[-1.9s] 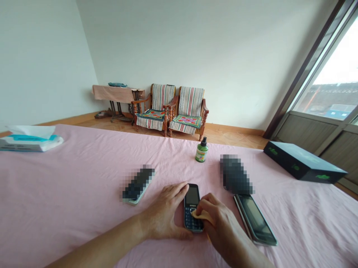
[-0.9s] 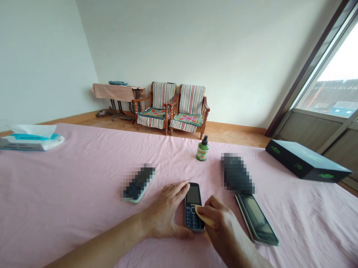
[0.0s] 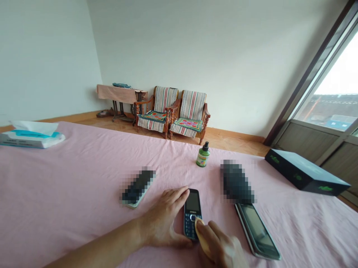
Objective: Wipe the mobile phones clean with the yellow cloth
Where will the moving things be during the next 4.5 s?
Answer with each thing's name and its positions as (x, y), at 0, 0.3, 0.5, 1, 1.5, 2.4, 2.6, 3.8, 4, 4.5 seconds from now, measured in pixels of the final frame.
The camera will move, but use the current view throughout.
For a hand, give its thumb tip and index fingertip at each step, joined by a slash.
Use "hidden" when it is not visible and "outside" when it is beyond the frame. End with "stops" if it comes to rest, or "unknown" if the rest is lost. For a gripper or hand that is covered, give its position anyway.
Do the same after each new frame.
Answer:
yellow cloth: (201, 235) (202, 231) (201, 230) (202, 233) (200, 227) (201, 231) (198, 225) (190, 221) (199, 222) (192, 221)
right hand: (205, 236)/(195, 220) (206, 234)/(196, 217) (208, 235)/(195, 217) (209, 235)/(195, 219) (207, 232)/(194, 219) (209, 234)/(193, 224) (204, 228)/(189, 219) (200, 223)/(191, 227) (202, 221)/(194, 228) (202, 224)/(191, 226)

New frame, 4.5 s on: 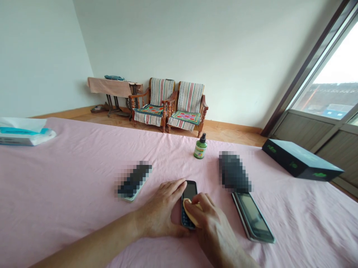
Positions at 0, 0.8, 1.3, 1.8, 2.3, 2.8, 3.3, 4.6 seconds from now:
yellow cloth: (189, 212) (204, 232) (203, 226) (191, 224) (197, 224) (198, 222) (189, 224) (205, 217)
right hand: (199, 214)/(188, 217) (202, 222)/(196, 233) (205, 220)/(193, 226) (196, 222)/(185, 227) (199, 225)/(186, 226) (196, 222)/(184, 226) (192, 220)/(183, 228) (204, 213)/(194, 223)

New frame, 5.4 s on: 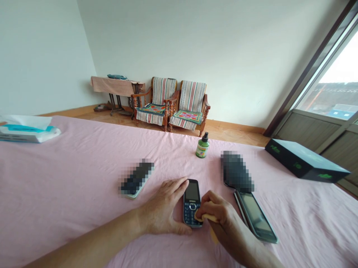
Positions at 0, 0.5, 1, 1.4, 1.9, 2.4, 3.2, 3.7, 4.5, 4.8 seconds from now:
yellow cloth: (209, 218) (210, 222) (208, 223) (206, 222) (197, 223) (192, 224) (197, 227) (202, 225) (195, 227) (190, 228)
left hand: (193, 237)/(191, 183) (193, 238)/(192, 183) (193, 236)/(192, 183) (191, 235)/(192, 183) (190, 233)/(192, 183) (188, 231)/(191, 183) (188, 229)/(191, 183) (190, 233)/(192, 183) (189, 231)/(192, 183) (186, 230)/(193, 183)
right hand: (204, 214)/(198, 228) (208, 221)/(198, 230) (210, 224)/(199, 226) (207, 223)/(200, 230) (200, 222)/(193, 229) (197, 222)/(187, 230) (199, 226)/(188, 231) (203, 226)/(194, 230) (197, 227)/(190, 235) (192, 224)/(185, 231)

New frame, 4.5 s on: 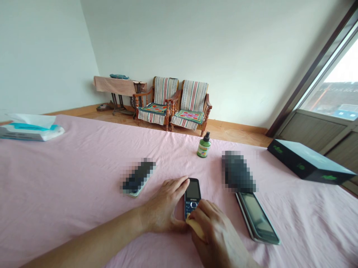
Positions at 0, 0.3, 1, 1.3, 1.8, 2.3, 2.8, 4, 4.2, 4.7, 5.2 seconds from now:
yellow cloth: (196, 226) (191, 227) (199, 227) (209, 222) (213, 229) (213, 226) (208, 226) (203, 227) (205, 226) (203, 224) (203, 221)
right hand: (198, 226)/(191, 233) (192, 222)/(185, 230) (201, 227)/(194, 231) (209, 225)/(201, 227) (213, 230)/(206, 233) (214, 227)/(205, 230) (209, 228)/(198, 230) (203, 230)/(192, 232) (205, 226)/(195, 232) (202, 223)/(195, 232) (202, 219)/(197, 228)

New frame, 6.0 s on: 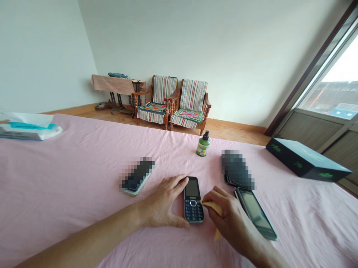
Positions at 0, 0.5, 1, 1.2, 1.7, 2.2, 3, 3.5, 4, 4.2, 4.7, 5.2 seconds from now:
yellow cloth: (213, 208) (209, 220) (207, 215) (211, 223) (206, 212) (204, 215) (208, 201) (199, 214) (196, 210) (196, 219) (195, 214) (190, 205)
right hand: (209, 207)/(202, 211) (211, 222)/(201, 228) (210, 218)/(201, 224) (211, 224)/(203, 232) (208, 218)/(197, 216) (206, 217)/(197, 218) (205, 202)/(200, 201) (197, 213)/(189, 217) (195, 209)/(187, 215) (192, 218)/(189, 225) (196, 218)/(186, 215) (190, 206)/(184, 211)

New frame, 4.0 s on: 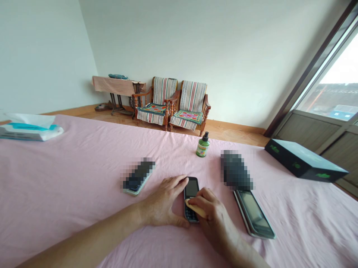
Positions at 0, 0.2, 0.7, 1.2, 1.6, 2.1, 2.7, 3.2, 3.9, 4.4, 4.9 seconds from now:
yellow cloth: (196, 210) (196, 219) (195, 214) (190, 205) (190, 203) (192, 217) (203, 217) (208, 203) (208, 203) (215, 189) (208, 187)
left hand: (191, 227)/(192, 182) (190, 226)/(192, 181) (186, 228)/(192, 180) (183, 228)/(190, 180) (185, 225)/(189, 179) (186, 226)/(190, 179) (184, 225)/(189, 179) (186, 228)/(190, 181) (187, 218)/(198, 199) (185, 215)/(195, 204) (188, 230)/(200, 201)
right hand: (194, 209)/(187, 214) (192, 218)/(189, 225) (196, 217)/(186, 214) (190, 206)/(184, 211) (188, 204)/(183, 211) (189, 214)/(190, 223) (203, 222)/(200, 225) (208, 207)/(203, 208) (195, 198)/(196, 202) (210, 185)/(206, 185) (206, 183)/(198, 180)

